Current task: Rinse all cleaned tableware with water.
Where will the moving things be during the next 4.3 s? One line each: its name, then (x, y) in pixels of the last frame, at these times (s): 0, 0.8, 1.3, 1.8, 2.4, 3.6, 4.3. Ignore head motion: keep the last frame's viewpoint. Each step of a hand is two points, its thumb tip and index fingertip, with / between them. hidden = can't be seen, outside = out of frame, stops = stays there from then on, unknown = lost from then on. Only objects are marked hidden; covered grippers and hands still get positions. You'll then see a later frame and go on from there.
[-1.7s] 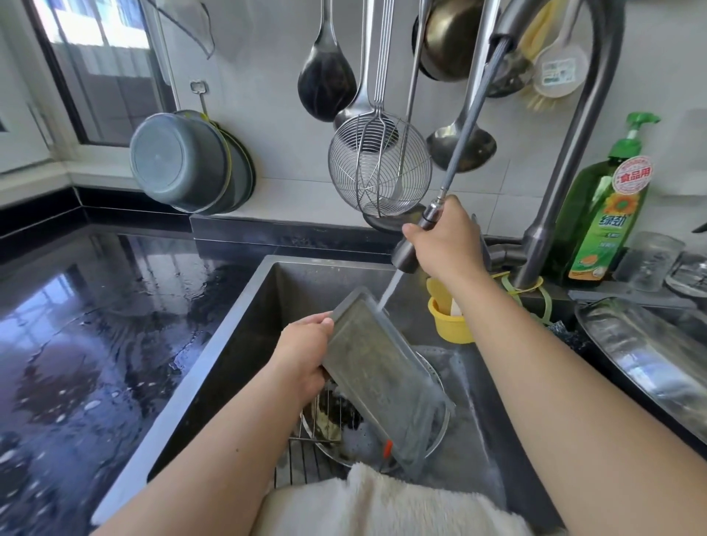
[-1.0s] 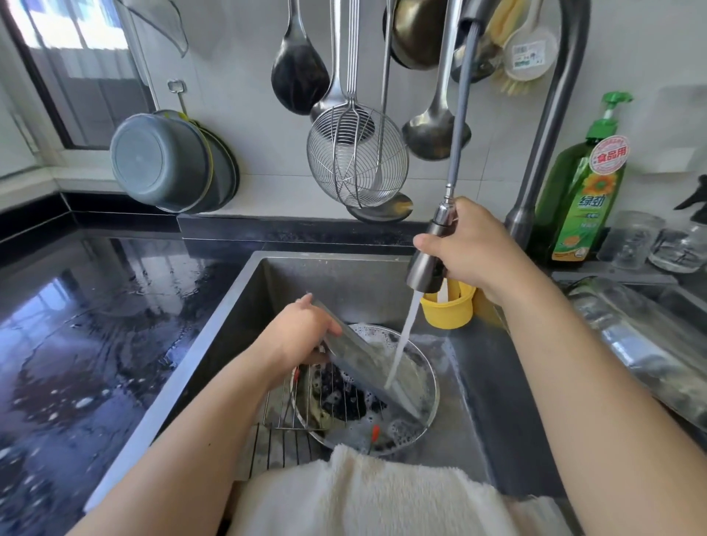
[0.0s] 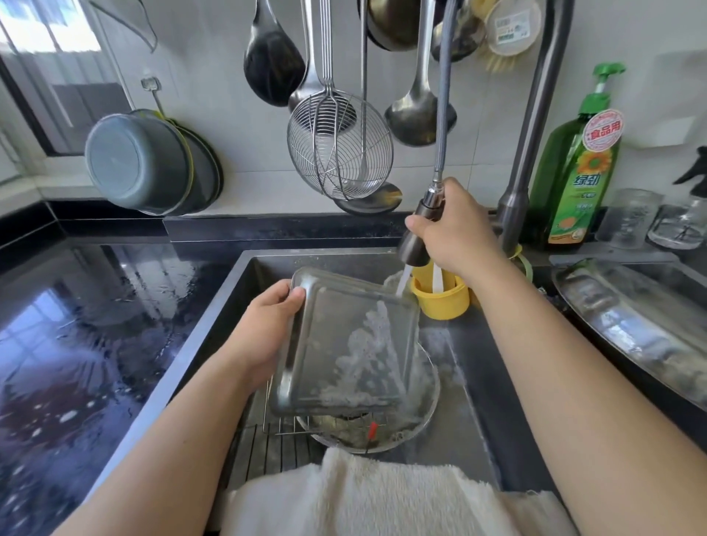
rectangular metal tray: (348, 345) (342, 338) (342, 317) (329, 324) (343, 332) (350, 345) (359, 326)
pull-out faucet spray head: (422, 230) (362, 232) (370, 236) (410, 242) (349, 226) (408, 245) (389, 242)
left hand: (302, 290)/(320, 300) (309, 288)/(321, 298) (285, 282)/(297, 285) (261, 291)/(265, 296) (316, 293)/(332, 295) (343, 317)/(353, 327) (291, 324)/(324, 329)
right hand: (408, 212)/(429, 206) (348, 214)/(366, 206) (352, 217)/(372, 206) (388, 227)/(407, 210) (336, 210)/(358, 197) (389, 234)/(404, 219) (376, 225)/(391, 215)

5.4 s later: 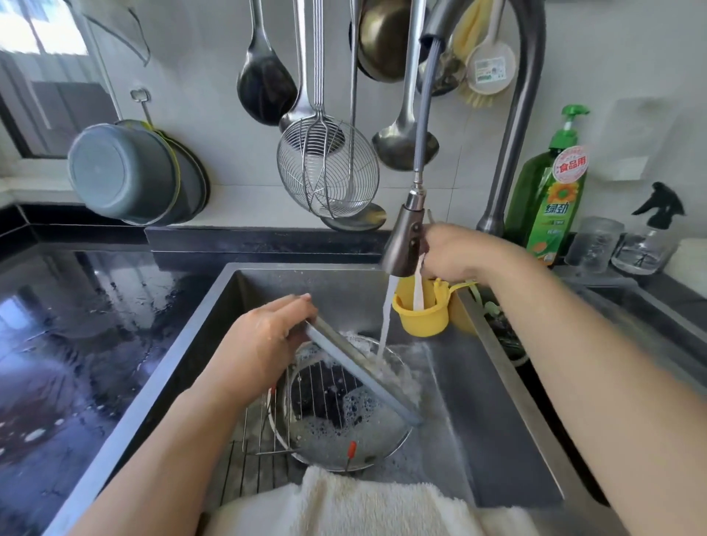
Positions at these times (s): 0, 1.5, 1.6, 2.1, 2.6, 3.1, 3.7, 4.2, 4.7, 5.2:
rectangular metal tray: (360, 367) (389, 321) (412, 316) (343, 317) (291, 306) (279, 334) (303, 334) (520, 333) outside (691, 414)
oval steel platter: (646, 332) (659, 313) (686, 299) (646, 347) hidden hidden (623, 372) (650, 291) outside (662, 349)
left hand: (307, 339)/(312, 324) (311, 280)/(299, 276) (334, 275)/(323, 275) (261, 280)/(264, 274) (211, 276)/(211, 282) (197, 282)/(193, 290) (270, 261)/(268, 261) (457, 284)/(452, 280) (691, 372)/(687, 364) (551, 355)/(542, 386)
right hand: (423, 269)/(410, 261) (674, 344)/(701, 319) (694, 330)/outside (601, 382)/(606, 331) (448, 244)/(454, 245) (444, 244)/(457, 217) (479, 256)/(485, 239) (654, 308)/(669, 285) outside (643, 360)/(682, 313)

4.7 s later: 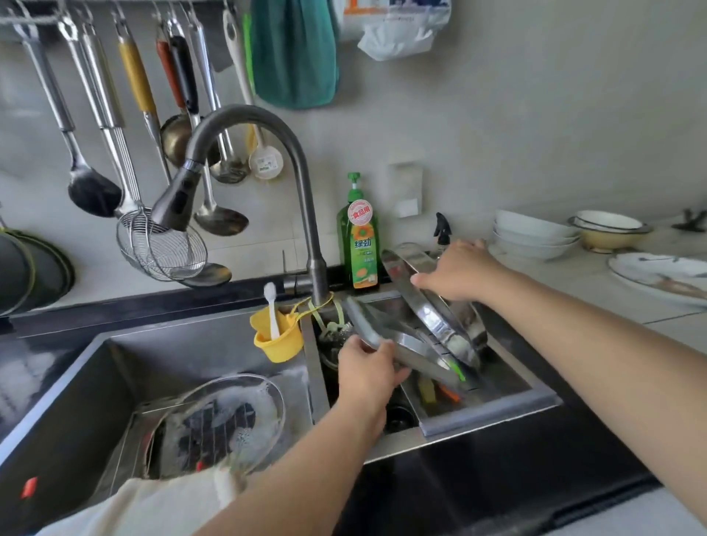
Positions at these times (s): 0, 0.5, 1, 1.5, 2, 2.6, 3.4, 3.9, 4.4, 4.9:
rectangular metal tray: (403, 345) (408, 371) hidden hidden hidden hidden hidden hidden hidden hidden
pull-out faucet spray head: (177, 200) (177, 200) (177, 200) (177, 200) (177, 200) (177, 200) (185, 304) (190, 307) (225, 299) (207, 311)
oval steel platter: (435, 305) (407, 332) (342, 331) stops
rectangular wire rack: (182, 442) (182, 442) (152, 437) (176, 430) (137, 380) (88, 403) (124, 408) (124, 417) (126, 407) (120, 381)
left hand: (389, 343)/(388, 339) (322, 353)/(316, 376) (137, 429)/(134, 439) (134, 437)/(132, 449) (106, 372)/(117, 366) (111, 373)/(126, 367) (129, 378)/(151, 366) (138, 386)/(164, 369) (128, 386)/(153, 368) (112, 374)/(132, 357)
right hand: (411, 274)/(444, 273) (371, 342)/(405, 305) (255, 363)/(255, 372) (256, 369)/(252, 372) (260, 308)/(263, 303) (246, 244)/(251, 228) (171, 301)/(181, 289) (172, 300)/(195, 290) (205, 300)/(224, 285) (188, 315)/(200, 302)

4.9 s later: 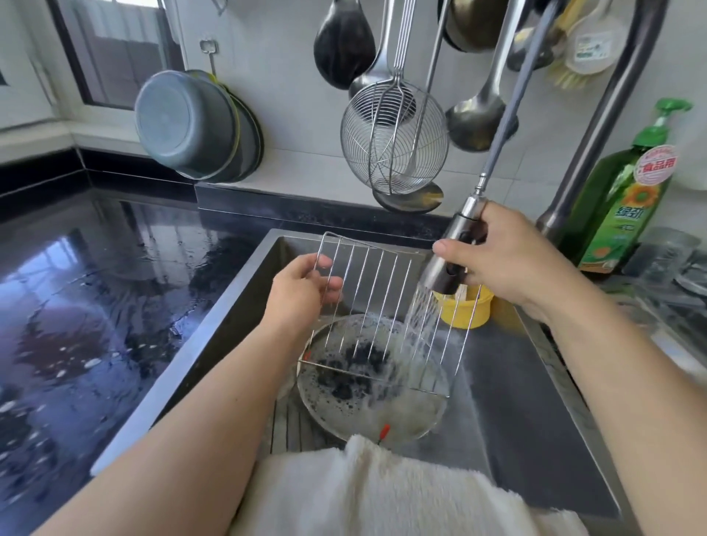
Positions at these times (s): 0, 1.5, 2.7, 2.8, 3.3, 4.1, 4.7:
pull-out faucet spray head: (455, 248) (466, 238) (439, 240) (472, 241) (454, 239) (490, 86) (490, 86)
rectangular wire rack: (389, 315) (391, 332) (393, 322) (392, 323) (383, 319) (360, 331) (345, 273)
left hand: (307, 282)/(332, 272) (309, 286)/(334, 270) (319, 283)/(342, 273) (319, 283)/(342, 272) (316, 279)/(337, 270) (312, 274)/(330, 269) (284, 218)/(300, 211)
right hand: (429, 244)/(446, 232) (442, 236)/(468, 218) (416, 240)/(435, 219) (444, 255)/(463, 227) (426, 270)/(438, 217) (496, 231)/(505, 213) (612, 281)/(608, 254)

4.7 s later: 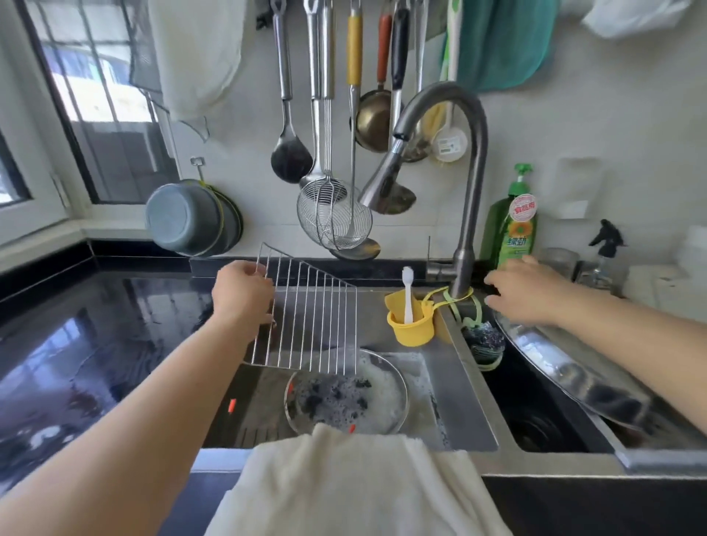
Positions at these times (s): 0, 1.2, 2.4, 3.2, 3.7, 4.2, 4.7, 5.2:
pull-out faucet spray head: (381, 180) (381, 180) (381, 180) (381, 180) (381, 180) (381, 180) (383, 178) (362, 267)
oval steel platter: (580, 370) (690, 320) (489, 320) stops
rectangular wire rack: (304, 313) (586, 336) hidden hidden hidden hidden hidden hidden
black perforated disc: (331, 398) (331, 398) (338, 398) (361, 404) (338, 364) (328, 369) (330, 379) (352, 362)
thin metal faucet lever: (430, 254) (430, 254) (430, 254) (430, 254) (430, 254) (414, 251) (393, 255) (393, 255)
left hand: (257, 281)/(267, 275) (616, 389)/(642, 390) (332, 381)/(321, 381) (356, 411)/(328, 389) (324, 339)/(327, 340) (310, 333)/(312, 331) (310, 355)/(320, 353) (318, 354)/(332, 345)
right hand: (484, 295)/(486, 276) (641, 291)/(686, 316) (397, 348)/(390, 345) (402, 351)/(394, 353) (405, 333)/(399, 320) (414, 263)/(416, 265) (378, 164)/(389, 169) (352, 259)/(361, 265)

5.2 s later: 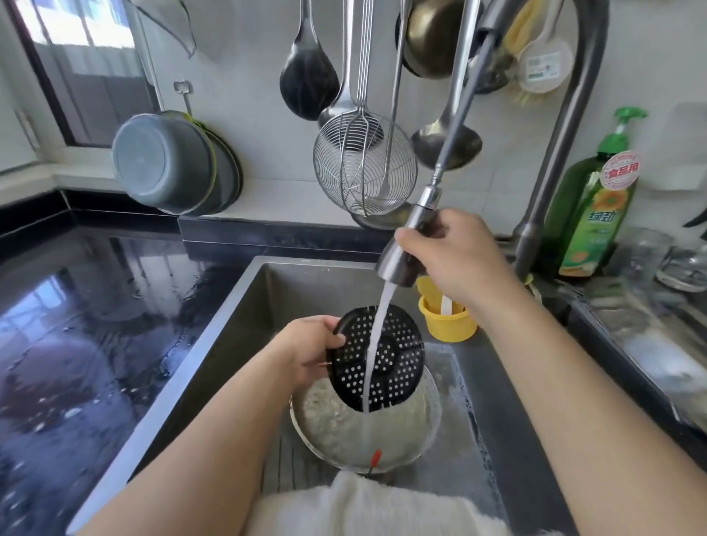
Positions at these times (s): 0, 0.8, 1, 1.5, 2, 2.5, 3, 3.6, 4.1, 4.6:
pull-out faucet spray head: (408, 241) (406, 244) (421, 245) (451, 251) (408, 249) (406, 247) (429, 247) (443, 251) (408, 246) (442, 246)
black perforated disc: (376, 358) (390, 362) (384, 367) (378, 362) (391, 350) (388, 380) (379, 370) (361, 327) (394, 364) (394, 365)
left hand: (334, 348)/(351, 336) (351, 351)/(359, 340) (345, 350)/(355, 339) (336, 346)/(348, 336) (344, 350)/(361, 331) (365, 347)/(382, 327) (352, 344)/(363, 328) (350, 299)/(356, 295) (351, 350)/(372, 332) (348, 350)/(374, 330)
right hand: (394, 228)/(405, 238) (393, 234)/(407, 230) (406, 235)/(423, 230) (428, 250)/(446, 237) (388, 248)/(402, 233) (388, 244)/(405, 229) (406, 245)/(426, 229) (425, 247)/(444, 232) (393, 241)/(412, 227) (426, 245)/(442, 228)

